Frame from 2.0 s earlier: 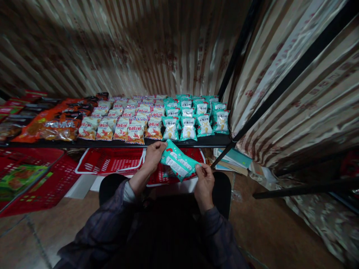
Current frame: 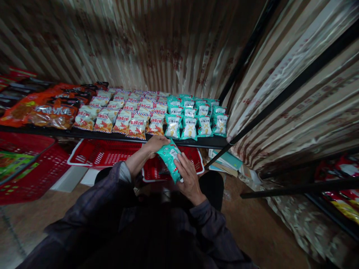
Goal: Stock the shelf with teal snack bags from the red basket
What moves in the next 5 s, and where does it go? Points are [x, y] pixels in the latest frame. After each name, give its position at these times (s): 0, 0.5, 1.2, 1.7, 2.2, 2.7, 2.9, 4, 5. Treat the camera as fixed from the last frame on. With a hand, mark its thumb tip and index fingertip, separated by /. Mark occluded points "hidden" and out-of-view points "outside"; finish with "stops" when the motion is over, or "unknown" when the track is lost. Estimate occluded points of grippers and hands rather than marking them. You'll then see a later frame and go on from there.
teal snack bag: [171, 159] [176, 161] [185, 159] [185, 160] [184, 161] [188, 159] [191, 158] [183, 154] [189, 157]
left hand: [174, 142]/[169, 144] [173, 145]/[173, 145] [177, 146]/[175, 146] [181, 145]/[177, 146] [187, 144]/[184, 144] [189, 142]/[183, 144] [186, 144]/[181, 145] [173, 136]/[171, 138] unknown
right hand: [180, 176]/[174, 160] [180, 173]/[181, 159] [188, 167]/[190, 158] [194, 165]/[191, 160] [194, 164]/[190, 161] [196, 164]/[192, 162] [198, 163]/[195, 159] [189, 164]/[189, 160] [193, 160]/[193, 158]

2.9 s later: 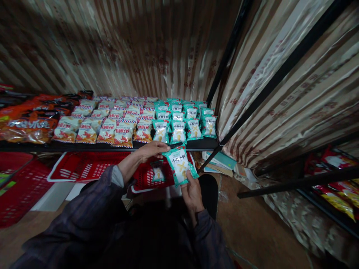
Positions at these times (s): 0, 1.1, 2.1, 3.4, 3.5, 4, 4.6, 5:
teal snack bag: [180, 164] [172, 161] [179, 163] [194, 157] [195, 154] [194, 147] [200, 138] [206, 134]
left hand: [173, 150]/[169, 152] [160, 143]/[159, 145] unknown
right hand: [187, 169]/[185, 165] [178, 171]/[178, 167] [182, 167]/[184, 163] [198, 160]/[199, 157] [198, 158]/[200, 154] [200, 157]/[201, 152] [207, 147]/[207, 143] [211, 142]/[213, 138]

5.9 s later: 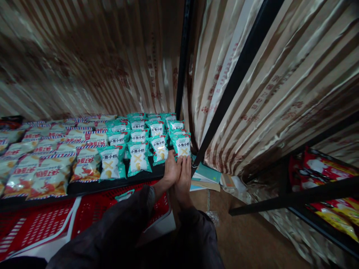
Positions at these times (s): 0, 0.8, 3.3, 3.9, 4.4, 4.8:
teal snack bag: [126, 198] [126, 198] [115, 220] [91, 213] [111, 217] [119, 206]
right hand: [177, 169]/[185, 157] [177, 169]/[183, 157] [116, 214]/[121, 214] [118, 226]/[127, 214] [128, 230]/[139, 214] [131, 221]/[139, 208]

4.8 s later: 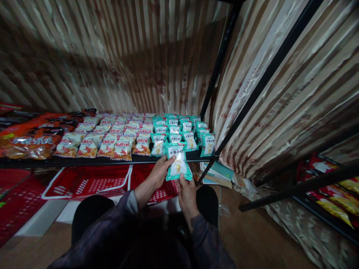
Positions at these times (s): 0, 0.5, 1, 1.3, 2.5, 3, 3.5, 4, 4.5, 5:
teal snack bag: [177, 161] [177, 167] [175, 169] [172, 166] [161, 153] [169, 148] [166, 149] [165, 155] [170, 160] [178, 161]
left hand: [179, 156]/[176, 156] [180, 167]/[176, 160] [177, 171]/[175, 163] [171, 171]/[169, 164] [159, 158]/[161, 160] [164, 154]/[157, 148] [168, 151]/[168, 148] [165, 149]/[166, 148] [166, 147]/[166, 147] [173, 147]/[170, 147]
right hand: [181, 174]/[181, 171] [194, 158]/[192, 154] [187, 153]/[188, 154] [185, 152]/[187, 153] [171, 167]/[172, 165] [176, 163]/[179, 158] [176, 172]/[172, 161] [182, 173]/[184, 165] [181, 171]/[183, 171] [189, 171]/[191, 170]

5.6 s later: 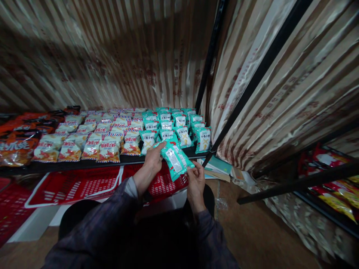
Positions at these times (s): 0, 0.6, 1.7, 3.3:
teal snack bag: [176, 158] [176, 157] [185, 156] [185, 142]
left hand: [168, 142]/[164, 142] [170, 141]/[166, 140] [182, 153]/[181, 153] unknown
right hand: [189, 167]/[193, 164] [190, 169]/[192, 164] [191, 164]/[190, 156] [191, 146]/[190, 141]

